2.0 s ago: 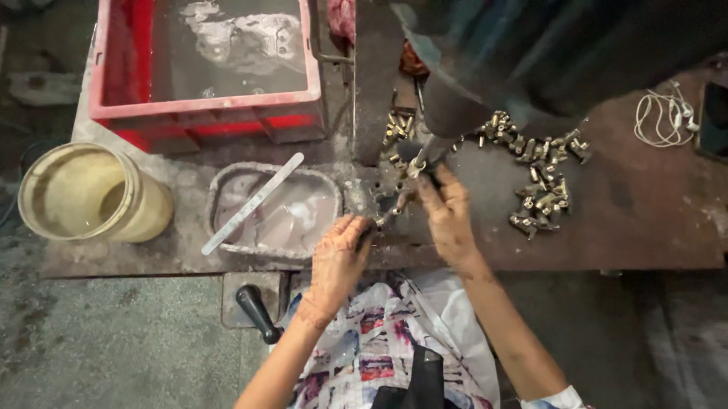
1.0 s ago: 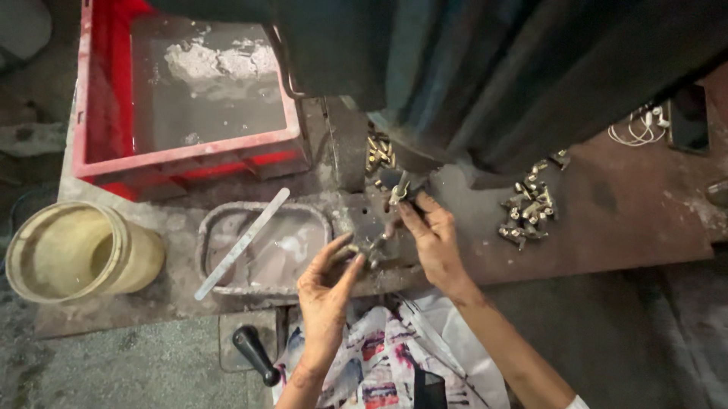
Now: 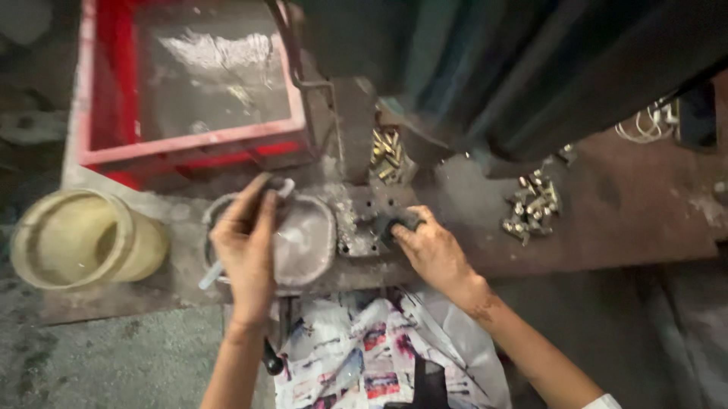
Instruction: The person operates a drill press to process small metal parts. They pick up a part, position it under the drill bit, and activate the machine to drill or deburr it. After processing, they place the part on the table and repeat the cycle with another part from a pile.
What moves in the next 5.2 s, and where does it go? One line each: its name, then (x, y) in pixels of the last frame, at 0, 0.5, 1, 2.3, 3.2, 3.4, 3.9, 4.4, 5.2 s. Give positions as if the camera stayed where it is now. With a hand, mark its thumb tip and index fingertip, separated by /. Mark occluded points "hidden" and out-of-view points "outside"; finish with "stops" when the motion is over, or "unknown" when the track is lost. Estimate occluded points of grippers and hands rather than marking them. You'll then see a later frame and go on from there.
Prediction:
thin paste applicator stick: hidden hidden hidden (408, 259) hidden hidden (368, 252) hidden hidden
brass valve body: (396, 202) (406, 186) hidden (409, 181) (411, 186) (406, 188) (402, 185) (406, 186) (407, 187)
brass valve body: hidden hidden hidden (378, 214) (384, 230) stops
black gripping pad: (396, 225) (417, 190) hidden (416, 175) (427, 187) (424, 187) (417, 190) stops
left hand: (289, 214)/(288, 196) (396, 204)/(397, 178) (463, 195)/(479, 163) (374, 248)/(383, 221) (301, 273)/(308, 260) (301, 275)/(308, 266) (363, 262)/(359, 253) (364, 242)/(363, 224) (364, 256)/(353, 234)
right hand: (400, 240)/(395, 228) (405, 202)/(399, 185) (407, 215)/(414, 192) (414, 195)/(398, 186) (421, 196)/(414, 182) (415, 196)/(406, 178) (405, 197)/(395, 185) (410, 197)/(401, 185) (406, 201)/(396, 190)

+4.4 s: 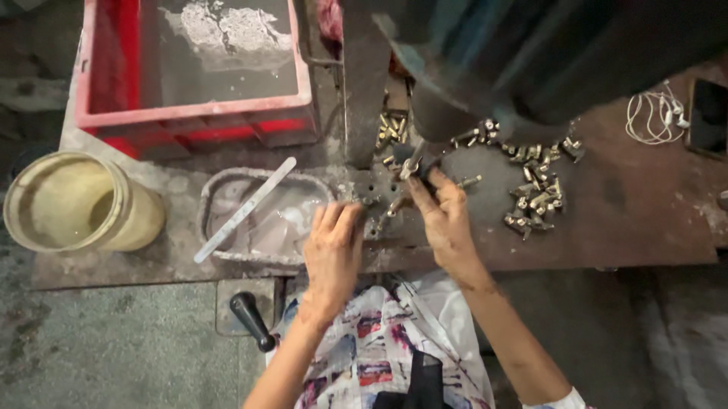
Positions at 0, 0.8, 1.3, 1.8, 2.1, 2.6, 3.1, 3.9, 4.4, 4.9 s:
thin paste applicator stick: hidden hidden hidden hidden hidden hidden (404, 243) (404, 243) (404, 243) (379, 241)
brass valve body: (409, 168) (409, 169) (406, 203) hidden hidden hidden hidden hidden hidden hidden
brass valve body: (387, 215) (387, 215) (387, 215) (387, 215) (387, 214) (433, 161) (428, 155) (420, 163) (425, 165) (414, 169)
black gripping pad: (423, 173) (423, 176) (421, 210) (404, 232) (408, 212) (436, 180) (417, 164) (415, 158) (419, 157) (423, 176)
left hand: (363, 224)/(363, 205) (363, 238)/(353, 215) (390, 204)/(405, 174) (329, 241)/(339, 234) (368, 230)/(366, 206) (397, 188)/(386, 164) (504, 222)/(519, 210) (419, 246)/(423, 222) (376, 219)/(388, 189) (415, 289)/(430, 269)
right hand: (413, 181)/(405, 169) (409, 184)/(399, 172) (407, 212)/(403, 196) (410, 254)/(406, 232) (403, 229)/(409, 214) (422, 179)/(415, 170) (405, 177)/(401, 162) (412, 176)/(397, 171) (414, 179)/(396, 168) (409, 182)/(402, 170)

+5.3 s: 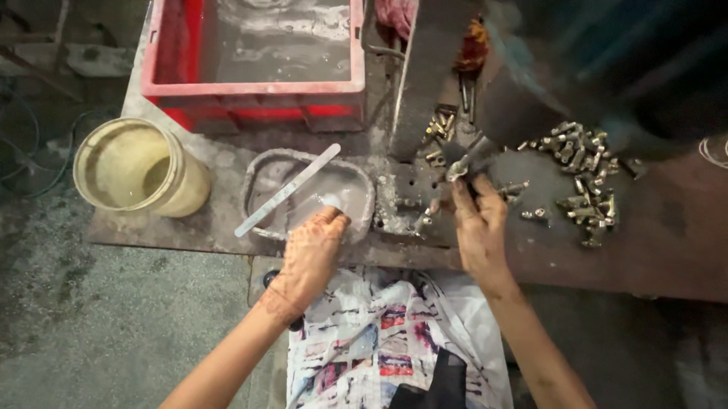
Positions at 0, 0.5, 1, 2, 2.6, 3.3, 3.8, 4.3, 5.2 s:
thin paste applicator stick: (388, 236) (357, 230) (409, 233) hidden hidden hidden hidden (427, 248) (427, 248)
brass valve body: (457, 170) (452, 169) (450, 170) (451, 172) (431, 198) hidden hidden hidden hidden
brass valve body: (427, 216) (427, 216) (427, 216) (427, 216) (425, 218) (424, 221) (453, 174) (440, 170) (436, 174)
black gripping pad: (470, 178) (464, 177) (465, 180) (465, 180) (446, 201) (446, 218) (468, 186) (463, 172) (456, 168)
left hand: (333, 237)/(346, 219) (347, 235)/(353, 231) (404, 245)/(399, 237) (393, 246)/(389, 223) (403, 209)/(419, 180) (409, 224)/(412, 198) (420, 203)/(429, 182) (506, 248)/(507, 235) (412, 230)/(424, 212)
right hand: (459, 178)/(451, 165) (455, 179)/(445, 167) (453, 184)/(444, 174) (450, 185)/(441, 177) (439, 213)/(443, 198) (441, 229)/(450, 206) (451, 188)/(444, 189) (446, 181)/(466, 163) (454, 184)/(438, 165)

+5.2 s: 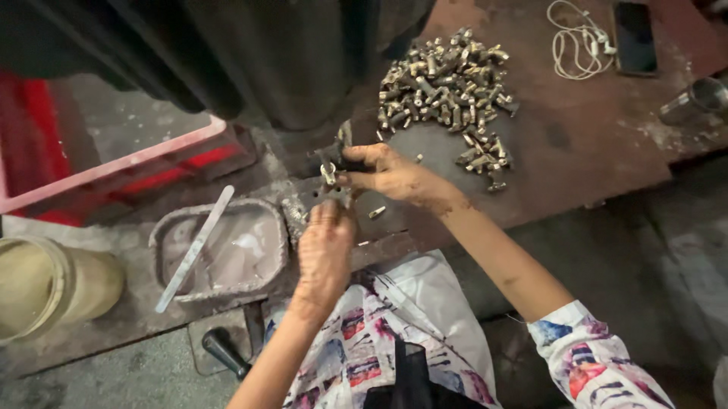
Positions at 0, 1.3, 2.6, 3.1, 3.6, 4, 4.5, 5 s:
thin paste applicator stick: (364, 243) (297, 253) hidden hidden hidden hidden hidden hidden
brass valve body: (329, 174) (322, 168) (339, 167) (336, 208) hidden hidden hidden hidden
brass valve body: (439, 179) (439, 179) hidden hidden (333, 206) (349, 164) (341, 164) (333, 164)
black gripping pad: (341, 162) (350, 170) (360, 172) (363, 210) (350, 201) (367, 178) (359, 170) (351, 161)
left hand: (341, 231)/(347, 209) (285, 261)/(288, 252) (282, 216)/(245, 188) (332, 236)/(330, 219) (313, 230)/(303, 200) (333, 216)/(330, 194) (409, 217)/(402, 204) (391, 174)/(387, 160)
right hand: (343, 178)/(326, 166) (340, 174)/(330, 163) (354, 180)/(344, 174) (370, 236)/(369, 225) (346, 211)/(347, 186) (349, 182)/(345, 178) (339, 184)/(341, 176) (340, 180)/(343, 167)

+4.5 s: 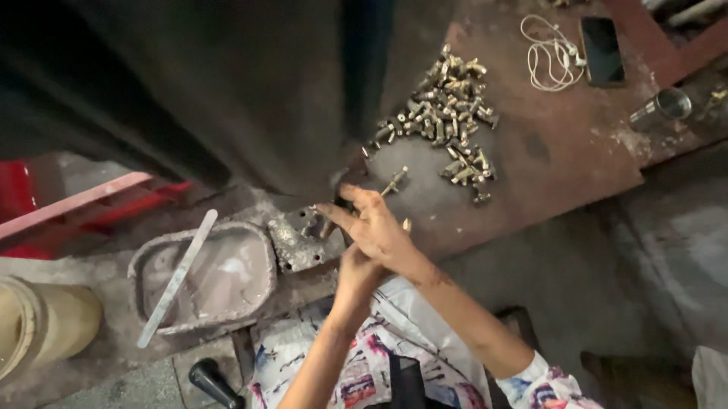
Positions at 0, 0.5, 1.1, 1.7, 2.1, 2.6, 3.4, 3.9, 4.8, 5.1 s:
thin paste applicator stick: hidden hidden hidden hidden (356, 260) (318, 274) (254, 296) (305, 265) hidden hidden
black gripping pad: (340, 200) (331, 191) (333, 189) (338, 178) (328, 183) (344, 198) (331, 202) (330, 203) (336, 204) (339, 198)
left hand: (393, 242)/(385, 229) (373, 198)/(368, 184) (393, 152)/(392, 138) (421, 200)/(430, 177) (430, 227)/(443, 199) (246, 319)/(244, 303) (242, 308)/(249, 297) (305, 283)/(297, 273) (287, 284)/(274, 261) (271, 274)/(243, 243)
right hand: (320, 216)/(322, 206) (321, 212)/(323, 196) (326, 210)/(326, 200) (329, 202)/(331, 192) (319, 204)/(328, 182) (333, 208)/(327, 208) (321, 214)/(311, 209) (317, 212)/(307, 204) (323, 213)/(313, 208) (330, 210)/(322, 202)

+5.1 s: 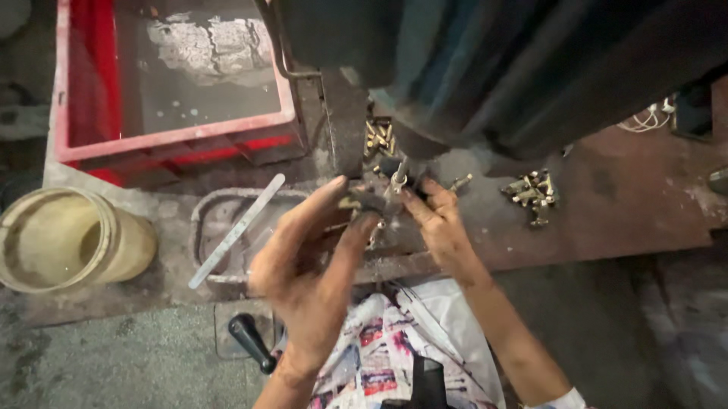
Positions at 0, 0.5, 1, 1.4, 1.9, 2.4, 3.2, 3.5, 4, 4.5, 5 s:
thin paste applicator stick: hidden hidden hidden hidden (407, 256) (407, 256) hidden hidden hidden (364, 248) hidden
brass valve body: (398, 181) (390, 206) hidden hidden hidden hidden hidden hidden hidden hidden hidden
brass valve body: (381, 228) (380, 230) (379, 233) (407, 188) (379, 189) (385, 185) (383, 175) (402, 180) (407, 181) (398, 182) (401, 180)
brass valve body: hidden hidden hidden hidden hidden (422, 274) (380, 215) (382, 217) stops
black gripping pad: (414, 187) (411, 215) (398, 225) (415, 207) (405, 185) (409, 180) (403, 169) (415, 194) (420, 190) stops
left hand: (362, 239)/(345, 203) (374, 232)/(372, 208) (350, 236)/(345, 212) (391, 204)/(393, 180) (489, 212)/(506, 189) (423, 274)/(423, 271) (411, 227)/(416, 208) (392, 285)/(395, 274) (319, 265)/(320, 253) (361, 263)/(356, 252) (362, 236)/(363, 212)
right hand: (404, 197)/(396, 189) (404, 241)/(404, 224) (400, 240)/(399, 219) (404, 203)/(398, 203) (396, 199)/(397, 185) (403, 194)/(390, 187) (397, 186)/(387, 176) (401, 190)/(396, 194) (407, 195)/(396, 188) stops

